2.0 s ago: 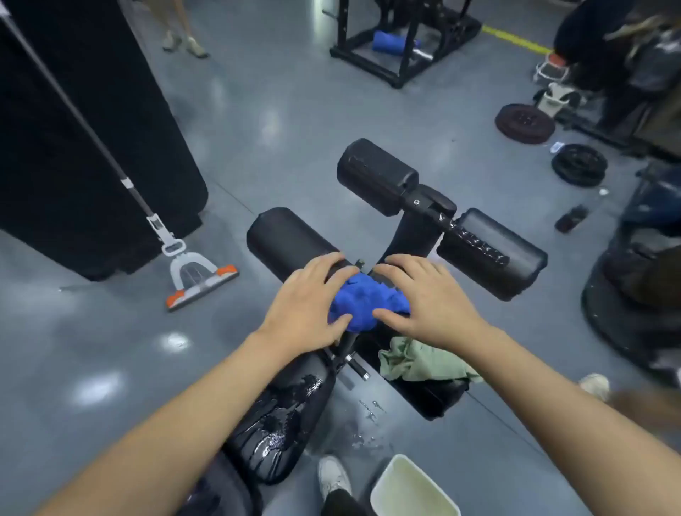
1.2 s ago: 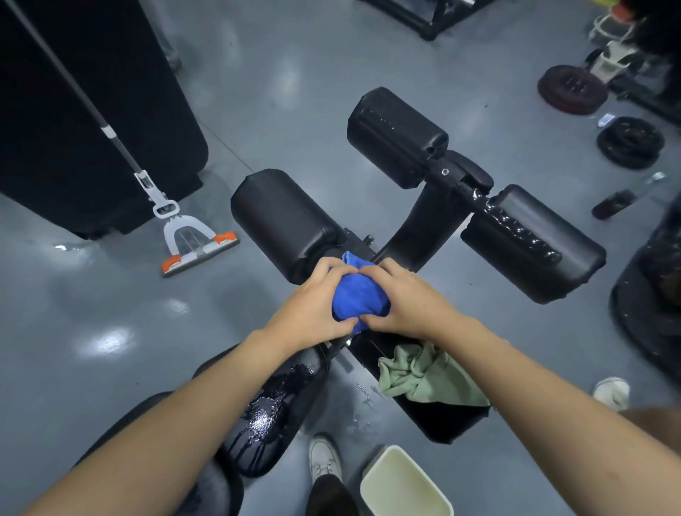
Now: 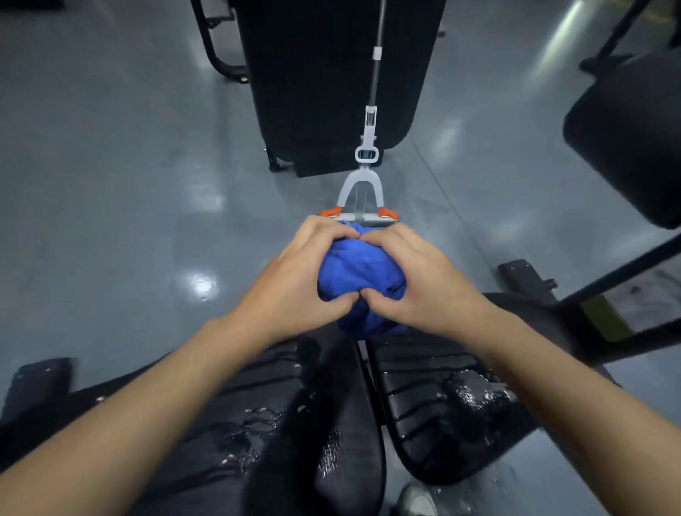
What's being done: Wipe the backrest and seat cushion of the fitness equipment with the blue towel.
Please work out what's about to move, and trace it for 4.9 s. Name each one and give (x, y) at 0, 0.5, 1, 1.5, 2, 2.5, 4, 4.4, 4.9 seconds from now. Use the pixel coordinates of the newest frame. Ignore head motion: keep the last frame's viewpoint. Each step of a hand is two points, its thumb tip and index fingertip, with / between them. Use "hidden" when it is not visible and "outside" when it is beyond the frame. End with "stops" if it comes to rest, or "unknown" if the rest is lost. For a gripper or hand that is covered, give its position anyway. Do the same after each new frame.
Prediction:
blue towel: (361, 277) (365, 327) (423, 388) (435, 393) (428, 395) (425, 401) (420, 414) (411, 371) (415, 366)
left hand: (352, 294)/(357, 238) (361, 332)/(363, 290) (420, 391)/(425, 346) (433, 390)/(437, 346) (433, 405)/(429, 349) (385, 444)/(371, 382) (369, 445)/(363, 401) (368, 435)/(362, 400) (370, 434)/(362, 395)
right hand: (362, 291)/(355, 240) (367, 329)/(362, 294) (427, 392)/(422, 346) (439, 393)/(433, 352) (435, 398)/(437, 353) (408, 411)/(390, 357) (396, 447)/(382, 392) (382, 380)/(374, 344) (387, 374)/(382, 338)

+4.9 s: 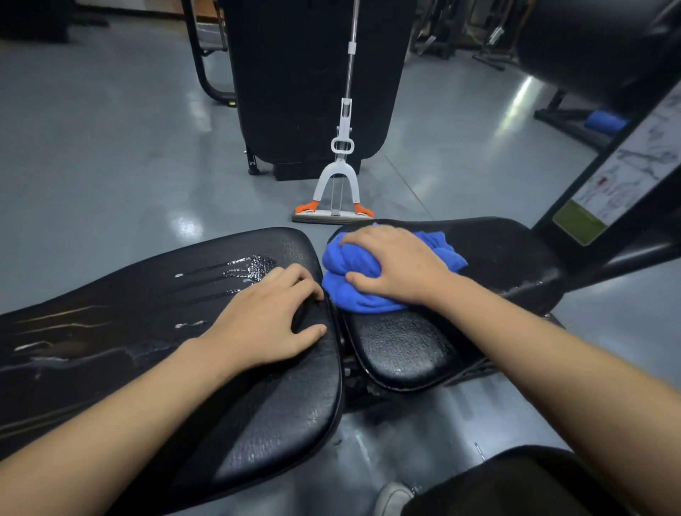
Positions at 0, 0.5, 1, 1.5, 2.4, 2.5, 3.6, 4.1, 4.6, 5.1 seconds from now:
blue towel: (381, 271) (404, 300) (418, 281) (452, 299) (456, 300) (481, 283) (481, 251) (448, 282) (415, 261) (378, 256)
left hand: (325, 327)/(320, 300) (333, 328)/(327, 302) (339, 328)/(329, 305) (341, 329)/(343, 297) (342, 329)/(344, 298) (343, 328)/(344, 299) (341, 330)/(349, 294) (340, 330)/(349, 292) (341, 327)/(349, 292) (327, 327)/(327, 299)
right hand: (349, 275)/(345, 246) (369, 303)/(370, 267) (384, 282)/(386, 250) (430, 288)/(431, 261) (435, 287)/(437, 261) (463, 264)/(466, 239) (465, 226)/(469, 210) (423, 264)/(423, 241) (392, 246)/(394, 221) (354, 244)/(353, 220)

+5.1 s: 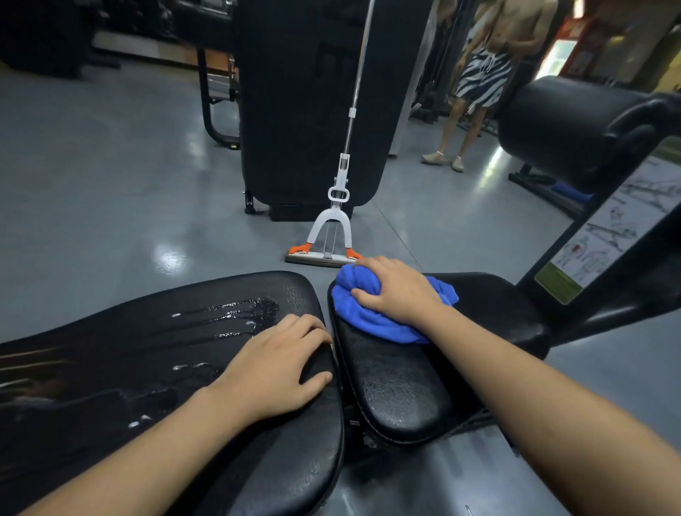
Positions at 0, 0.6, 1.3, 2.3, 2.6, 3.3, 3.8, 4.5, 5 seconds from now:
blue towel: (378, 304) (373, 333) (355, 305) (388, 276) (423, 279) (384, 279) (456, 282) (514, 344) (450, 382)
left hand: (331, 374)/(330, 345) (329, 376)/(315, 353) (331, 373)/(318, 351) (335, 369)/(320, 354) (335, 371)/(320, 354) (337, 370)/(321, 354) (337, 370)/(321, 357) (335, 371)/(324, 356) (338, 368)/(325, 352)
right hand: (356, 291)/(355, 269) (346, 327)/(343, 305) (333, 299)/(325, 285) (374, 261)/(370, 261) (413, 263)/(409, 262) (367, 264)/(368, 262) (443, 264)/(442, 262) (522, 337)/(526, 309) (443, 387)/(440, 346)

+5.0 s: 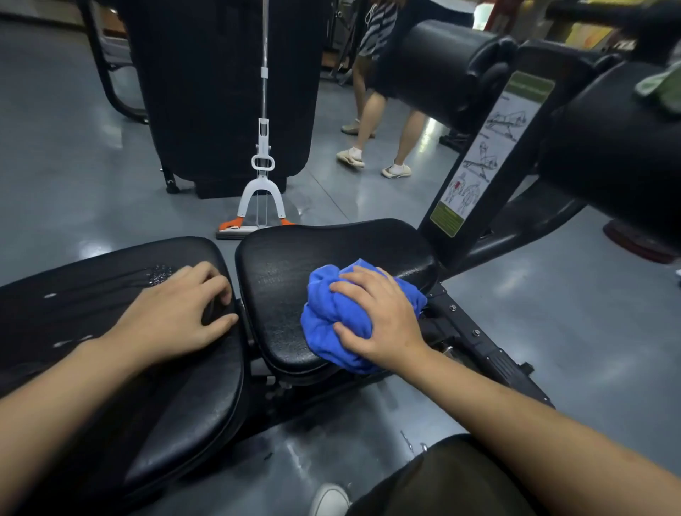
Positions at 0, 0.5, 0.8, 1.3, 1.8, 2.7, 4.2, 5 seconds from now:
blue towel: (346, 314) (382, 287) (341, 324) (285, 342) (267, 295) (174, 386) (162, 342) (149, 335)
left hand: (238, 317)/(223, 304) (236, 319)/(225, 304) (238, 319)/(225, 304) (217, 321)/(218, 304) (193, 330)/(198, 288) (58, 394)/(79, 335) (18, 411)/(25, 360) (3, 414)/(31, 356)
right hand: (338, 319)/(336, 284) (380, 283)/(379, 252) (332, 349)/(331, 292) (251, 352)/(239, 303) (233, 290)/(228, 263) (143, 402)/(120, 366) (120, 354)/(113, 319) (102, 348)/(99, 318)

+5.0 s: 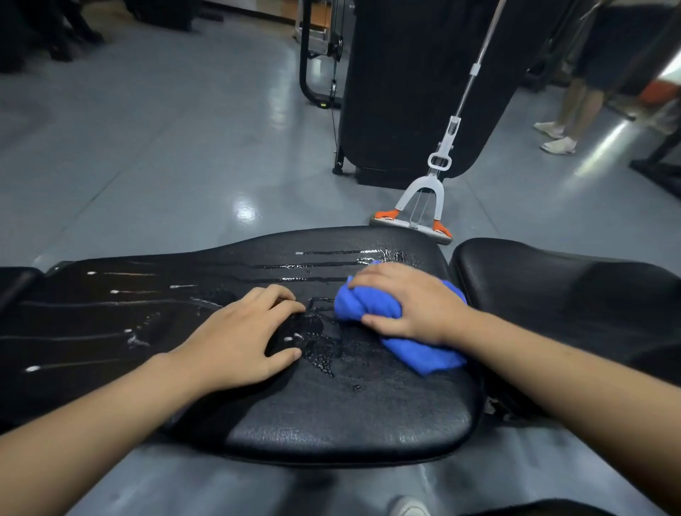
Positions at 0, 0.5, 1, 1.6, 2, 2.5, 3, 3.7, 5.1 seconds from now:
blue towel: (396, 319) (394, 311) (390, 293) (374, 310) (363, 262) (362, 312) (341, 264) (351, 342) (389, 421)
left hand: (301, 349)/(306, 305) (297, 355)/(303, 305) (295, 356)/(301, 307) (294, 354)/(301, 306) (295, 354)/(301, 305) (292, 359)/(294, 315) (285, 361)/(290, 313) (268, 375)/(271, 323) (269, 389)/(274, 332)
right hand: (363, 318)/(353, 288) (360, 310)/(355, 277) (359, 288)/(353, 260) (341, 313)/(333, 285) (331, 251)/(332, 237) (331, 315)/(320, 289) (309, 254)/(310, 236) (312, 347)/(304, 316) (350, 439)/(335, 388)

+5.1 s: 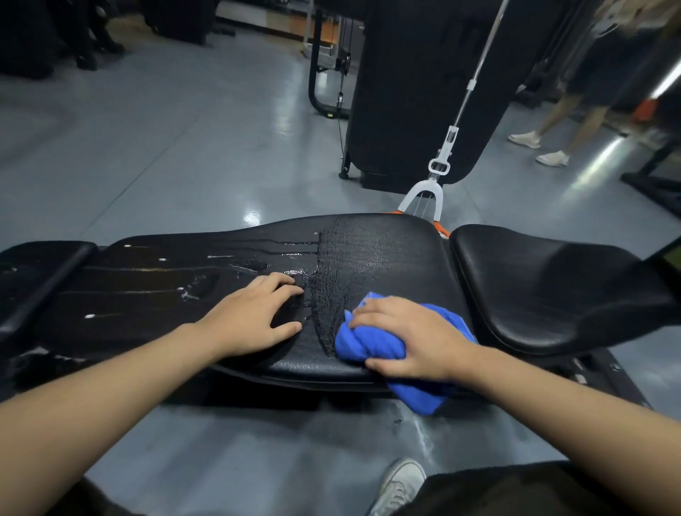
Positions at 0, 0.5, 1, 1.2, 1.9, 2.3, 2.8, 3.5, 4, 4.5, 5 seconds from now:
blue towel: (396, 349) (404, 307) (386, 352) (364, 334) (332, 350) (327, 278) (327, 324) (310, 287) (313, 303) (314, 253) (314, 263)
left hand: (302, 323)/(302, 288) (297, 328)/(298, 292) (292, 327)/(295, 292) (284, 325)/(289, 290) (271, 326)/(276, 293) (257, 326)/(264, 291) (255, 329)/(263, 291) (251, 333)/(259, 294) (245, 335)/(255, 305) stops
right hand: (365, 361)/(353, 327) (381, 300)/(375, 273) (353, 371)/(340, 331) (332, 342)/(319, 312) (303, 369)/(281, 335) (300, 284)/(291, 258) (296, 338)/(280, 310) (277, 291)/(269, 266) (285, 314)/(273, 288) (286, 251)/(287, 233) (291, 268)/(284, 245)

